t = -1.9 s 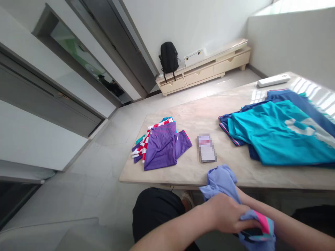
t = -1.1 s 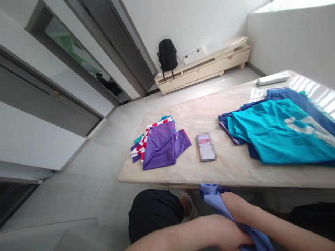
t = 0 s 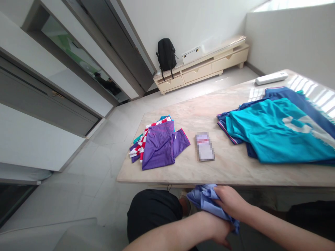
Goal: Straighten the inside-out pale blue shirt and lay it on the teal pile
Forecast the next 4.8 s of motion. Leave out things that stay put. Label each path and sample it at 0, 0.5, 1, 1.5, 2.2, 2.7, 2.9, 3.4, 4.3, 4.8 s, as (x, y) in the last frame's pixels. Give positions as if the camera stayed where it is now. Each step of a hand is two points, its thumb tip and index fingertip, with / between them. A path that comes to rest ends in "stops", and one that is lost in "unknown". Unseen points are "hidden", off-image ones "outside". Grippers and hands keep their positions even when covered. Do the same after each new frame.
pale blue shirt: (212, 202) (212, 201) (217, 182) (227, 184) (224, 194) (232, 187) (230, 211) (234, 203) (233, 207) (237, 192)
left hand: (228, 250)/(232, 231) (234, 241)/(232, 220) (241, 203)/(233, 190) (234, 200)/(232, 203) (217, 174)/(218, 179) (219, 176)/(217, 186) (226, 187)/(224, 195) (225, 190)/(224, 192) (232, 201)/(229, 193) (223, 186)/(222, 188)
right hand: (215, 199)/(215, 201) (214, 198)/(217, 201) (222, 179)/(224, 184) (226, 160)/(230, 168) (227, 189)/(237, 198) (238, 161)/(239, 166) (231, 195)/(218, 174) (237, 176)/(228, 175) (235, 177)/(236, 181) (243, 166)/(239, 164)

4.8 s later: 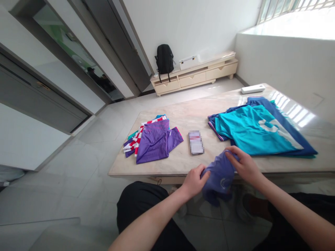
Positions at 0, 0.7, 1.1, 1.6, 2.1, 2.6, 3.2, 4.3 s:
pale blue shirt: (220, 176) (218, 180) (213, 183) (218, 180) (220, 177) (213, 201) (209, 213) (209, 210)
left hand: (210, 172)/(209, 175) (210, 179)/(208, 180) (211, 173)/(212, 172) (213, 185)/(213, 183) (195, 175)/(202, 177) (186, 199)/(186, 200) (180, 201)/(181, 201) (205, 212)/(209, 213)
right hand: (225, 153)/(223, 154) (222, 162)/(220, 163) (216, 173)/(208, 164) (217, 163)/(216, 166) (234, 146)/(230, 143) (245, 173)/(240, 171) (239, 185)/(239, 181) (210, 210)/(209, 211)

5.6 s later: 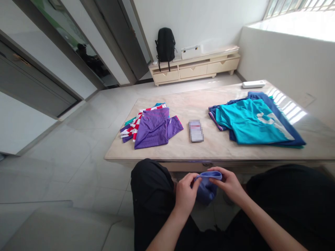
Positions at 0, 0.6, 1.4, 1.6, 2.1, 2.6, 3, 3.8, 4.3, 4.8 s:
pale blue shirt: (207, 187) (206, 189) (214, 199) (214, 204) (216, 203) (219, 204) (226, 199) (218, 203) (216, 204) (207, 182)
left hand: (200, 178)/(202, 178) (198, 178)/(203, 177) (207, 191)/(206, 183) (203, 188)/(204, 188) (206, 195)/(211, 195) (218, 206)/(213, 191) (203, 192)/(208, 190) (220, 208)/(211, 185) (210, 194)/(207, 196) (198, 182)/(196, 182)
right hand: (209, 179)/(208, 172) (208, 182)/(211, 180) (217, 188)/(215, 185) (221, 195)/(215, 191) (228, 191)/(223, 188) (219, 194)/(216, 189) (238, 191)/(233, 184) (218, 200)/(216, 193) (215, 198)/(213, 192) (199, 168)/(197, 166)

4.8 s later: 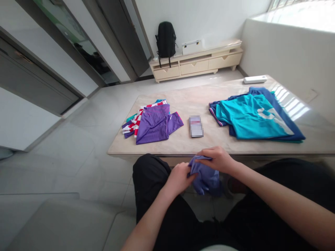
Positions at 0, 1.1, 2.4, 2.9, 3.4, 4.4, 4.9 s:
pale blue shirt: (205, 175) (209, 162) (211, 160) (213, 159) (215, 157) (238, 160) (258, 197)
left hand: (197, 175)/(196, 175) (198, 172)/(195, 174) (194, 177)/(190, 178) (195, 178)/(190, 178) (194, 176)/(190, 177) (187, 173)/(184, 162) (174, 208)/(172, 207)
right hand: (198, 161)/(197, 160) (212, 144)/(211, 143) (217, 140)/(216, 138) (220, 137)/(219, 135) (223, 134)/(223, 133) (282, 146)/(280, 141) unknown

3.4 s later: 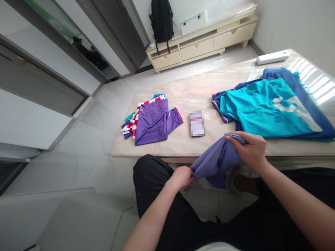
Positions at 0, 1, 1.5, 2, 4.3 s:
pale blue shirt: (217, 160) (244, 171) (267, 242) (293, 194) (281, 120)
left hand: (195, 178)/(191, 179) (182, 186)/(180, 173) (161, 241)/(158, 241) (174, 187)/(173, 184) (284, 175)/(259, 158)
right hand: (225, 138)/(226, 136) (307, 161)/(304, 151) unknown

